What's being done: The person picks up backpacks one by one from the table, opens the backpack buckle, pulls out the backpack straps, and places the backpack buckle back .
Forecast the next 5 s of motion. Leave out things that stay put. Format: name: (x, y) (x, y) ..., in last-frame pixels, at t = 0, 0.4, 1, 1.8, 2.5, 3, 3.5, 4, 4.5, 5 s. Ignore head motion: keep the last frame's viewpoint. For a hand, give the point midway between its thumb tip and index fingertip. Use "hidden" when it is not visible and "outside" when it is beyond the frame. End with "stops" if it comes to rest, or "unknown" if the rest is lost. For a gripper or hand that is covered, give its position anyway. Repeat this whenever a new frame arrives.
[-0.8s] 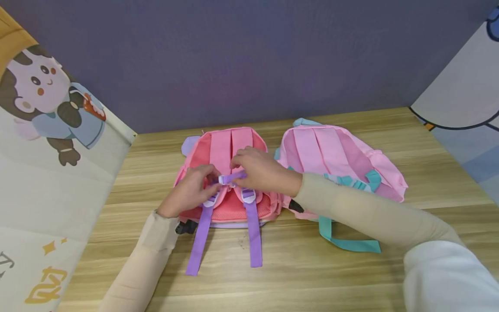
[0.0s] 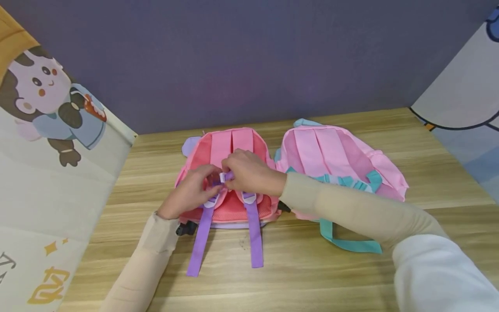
left hand: (224, 184) (226, 183) (228, 182) (228, 183) (228, 184) (225, 184) (223, 184) (229, 172) (253, 169) (290, 170)
right hand: (228, 180) (234, 178) (244, 176) (257, 172) (265, 172) (264, 171) (263, 171) (273, 161) (310, 159) (338, 183)

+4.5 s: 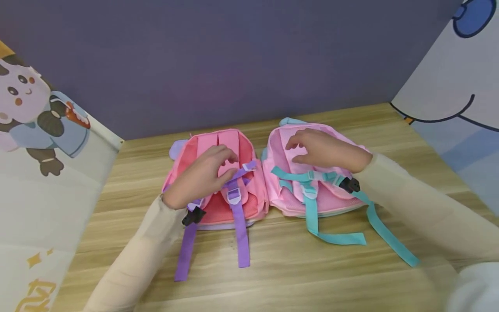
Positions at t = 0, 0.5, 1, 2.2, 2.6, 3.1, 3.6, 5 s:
left hand: (238, 169) (274, 168) (308, 172) (311, 172) (307, 172) stops
right hand: (294, 156) (321, 179) (325, 177) (320, 171) stops

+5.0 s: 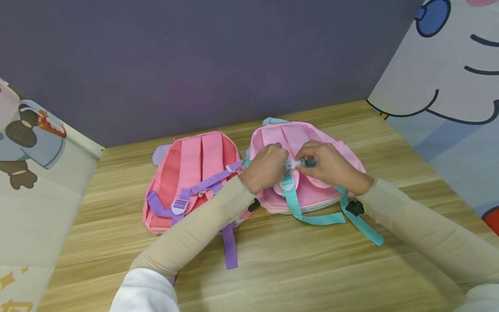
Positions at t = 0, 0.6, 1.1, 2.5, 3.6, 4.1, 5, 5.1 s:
right hand: (299, 165) (301, 166) (302, 166) (307, 175) (294, 158) (298, 155) (296, 159) (296, 160)

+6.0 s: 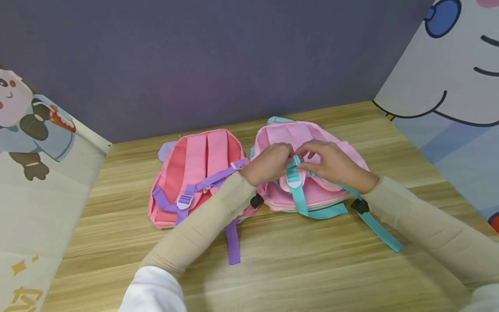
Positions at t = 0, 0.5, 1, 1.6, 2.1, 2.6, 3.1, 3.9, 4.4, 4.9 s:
right hand: (300, 163) (300, 162) (302, 163) (306, 164) (310, 161) (303, 164) (306, 168) (302, 166) stops

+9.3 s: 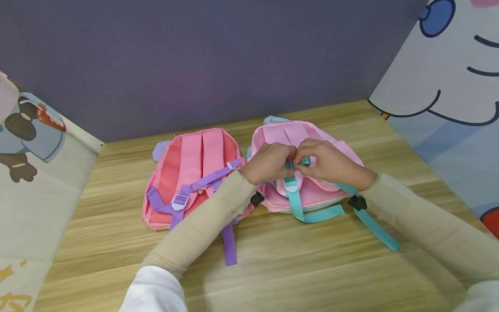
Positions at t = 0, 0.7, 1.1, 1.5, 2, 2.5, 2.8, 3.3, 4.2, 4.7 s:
right hand: (299, 169) (302, 168) (306, 168) (300, 170) (299, 170) (302, 169) (306, 167) (315, 160) (324, 152) (300, 169)

